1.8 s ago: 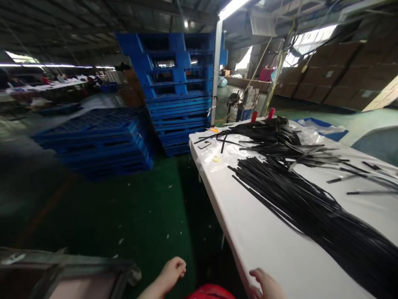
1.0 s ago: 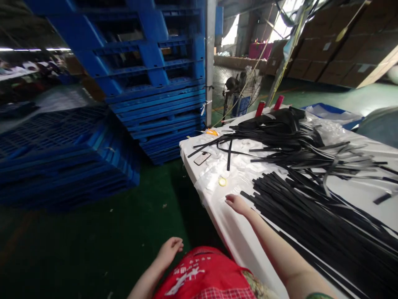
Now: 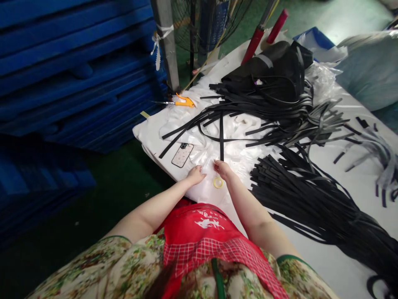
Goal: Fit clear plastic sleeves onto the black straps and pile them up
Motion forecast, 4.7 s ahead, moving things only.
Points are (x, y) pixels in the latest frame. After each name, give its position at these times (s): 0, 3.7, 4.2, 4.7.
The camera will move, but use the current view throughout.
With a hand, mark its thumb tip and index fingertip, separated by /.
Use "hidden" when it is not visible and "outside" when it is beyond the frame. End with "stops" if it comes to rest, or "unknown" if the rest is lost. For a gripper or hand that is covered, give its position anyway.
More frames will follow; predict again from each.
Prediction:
bundle of clear plastic sleeves: (208, 166) (207, 178) (220, 171) (231, 157)
left hand: (206, 175)/(202, 168) (222, 149)/(222, 160) (226, 139)/(227, 144) unknown
right hand: (215, 159)/(213, 161) (198, 182)/(198, 187) (226, 185)/(225, 189) (258, 182)/(261, 188)

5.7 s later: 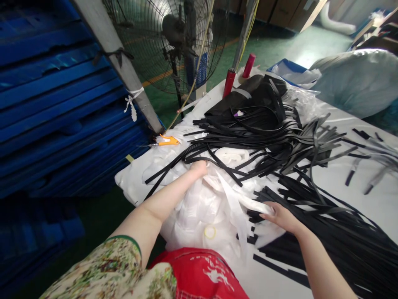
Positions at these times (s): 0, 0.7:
right hand: (261, 213)/(262, 205) (246, 219)/(244, 215)

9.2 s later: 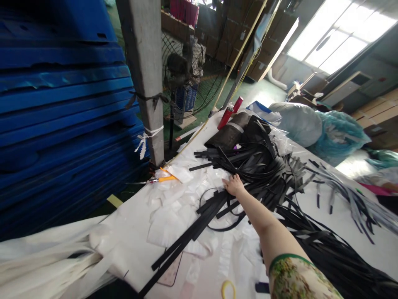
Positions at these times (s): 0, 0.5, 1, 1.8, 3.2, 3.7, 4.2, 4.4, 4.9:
right hand: (225, 185)/(225, 178) (234, 229)/(238, 215) outside unknown

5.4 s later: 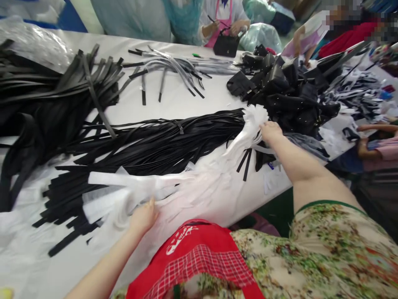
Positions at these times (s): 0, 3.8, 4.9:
bundle of clear plastic sleeves: (190, 184) (206, 168) (206, 168)
yellow tape roll: (5, 293) (56, 291) (227, 199)
left hand: (156, 212)/(154, 199) (80, 277)/outside (233, 202)/(228, 197)
right hand: (263, 133)/(260, 129) (208, 226)/(198, 221) unknown

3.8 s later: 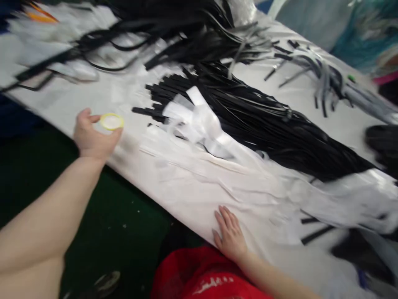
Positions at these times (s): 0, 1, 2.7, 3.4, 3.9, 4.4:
bundle of clear plastic sleeves: (261, 179) (261, 179) (261, 179) (261, 179) (268, 177) (284, 191)
yellow tape roll: (111, 122) (274, 243) (267, 247) stops
left hand: (125, 130)/(96, 113) (269, 253)/(269, 240) (270, 256)/(269, 242) (256, 245)/(255, 233) (231, 223)/(229, 211) (246, 209)/(246, 197)

